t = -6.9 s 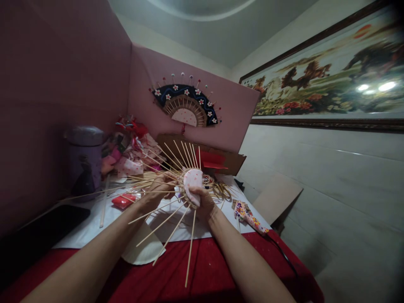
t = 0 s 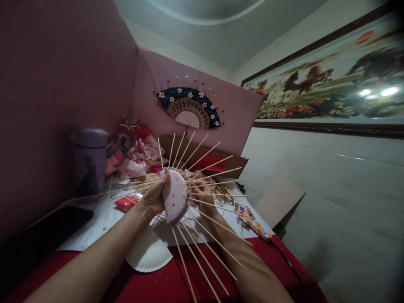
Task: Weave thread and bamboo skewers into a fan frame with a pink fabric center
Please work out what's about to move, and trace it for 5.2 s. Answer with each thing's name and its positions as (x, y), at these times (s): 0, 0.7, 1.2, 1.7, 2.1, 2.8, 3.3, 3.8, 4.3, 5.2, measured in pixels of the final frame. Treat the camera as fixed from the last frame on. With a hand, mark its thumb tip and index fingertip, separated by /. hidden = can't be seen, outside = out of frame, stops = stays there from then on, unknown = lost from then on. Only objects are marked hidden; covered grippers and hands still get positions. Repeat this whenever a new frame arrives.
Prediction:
bamboo skewer fan frame with pink fabric center: (176, 196) (175, 197) (166, 192) (169, 193) (162, 184) (162, 186) (162, 188) (162, 188) (162, 188) (157, 182)
tan twine thread: (205, 189) (207, 190) (204, 188) (200, 188) (207, 182) (213, 179) (214, 179) (214, 179) (217, 179) (200, 186)
left hand: (172, 171)/(177, 179) (177, 186)/(179, 183) (170, 178)/(171, 177) (170, 178)/(173, 177) (161, 168)/(161, 167) (163, 171)/(164, 170) (165, 173)/(167, 173) (166, 175)/(167, 174) (165, 175)/(167, 175) (158, 167)/(158, 165)
right hand: (189, 185)/(185, 189) (191, 181)/(191, 188) (204, 182)/(208, 187) (190, 190)/(197, 196) (211, 177)/(210, 184) (222, 171)/(222, 172) (231, 168)/(224, 172) (231, 168)/(224, 171) (230, 169)/(226, 175) (200, 186)/(202, 190)

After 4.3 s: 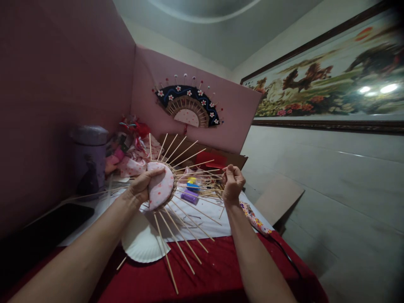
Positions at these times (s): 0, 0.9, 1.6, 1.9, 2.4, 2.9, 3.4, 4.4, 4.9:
bamboo skewer fan frame with pink fabric center: (162, 185) (157, 179) (161, 182) (162, 182) (163, 179) (164, 178) (159, 175) stops
tan twine thread: (216, 176) (200, 183) (178, 196) (181, 191) (182, 190) (182, 189) (191, 184) (206, 178) (208, 179)
left hand: (164, 172)/(166, 172) (157, 164)/(157, 162) (160, 164)/(162, 165) (164, 172)/(165, 168) (163, 164)/(167, 165) (161, 163)/(166, 163) (156, 160)/(161, 162) stops
right hand: (229, 165)/(225, 172) (199, 183)/(202, 187) (174, 214)/(177, 215) (178, 198)/(182, 201) (178, 196)/(183, 201) (178, 196)/(182, 200) (189, 184)/(195, 192) (221, 166)/(217, 180) (223, 166)/(217, 180)

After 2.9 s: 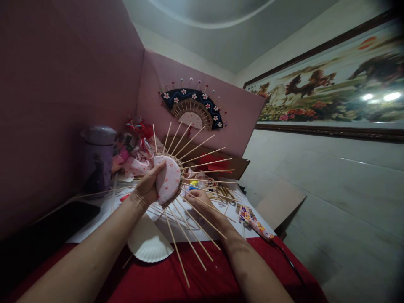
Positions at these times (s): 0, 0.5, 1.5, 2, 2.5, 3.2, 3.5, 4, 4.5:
bamboo skewer fan frame with pink fabric center: (169, 179) (165, 176) (163, 177) (163, 176) (162, 176) stops
tan twine thread: (186, 190) (195, 186) (211, 180) stops
left hand: (167, 164)/(172, 165) (163, 161)/(168, 163) (163, 163)/(167, 164) (163, 163)/(167, 165) (162, 164)/(166, 165) (161, 164)/(165, 166) (161, 163)/(165, 165) (160, 163)/(164, 164) (159, 162)/(161, 162)
right hand: (182, 197)/(186, 202) (193, 186)/(199, 194) (226, 169)/(221, 183) (228, 169)/(221, 183) (221, 170)/(217, 184) stops

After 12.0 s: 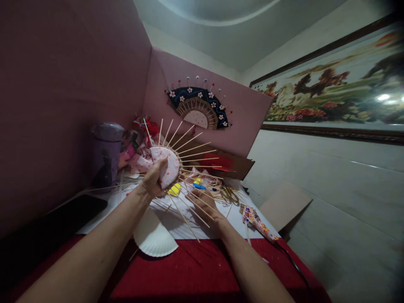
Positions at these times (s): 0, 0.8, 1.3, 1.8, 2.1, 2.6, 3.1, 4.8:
right hand: (187, 195)/(189, 202) (186, 197)/(188, 205) (184, 200)/(187, 205) (184, 202)/(185, 206) stops

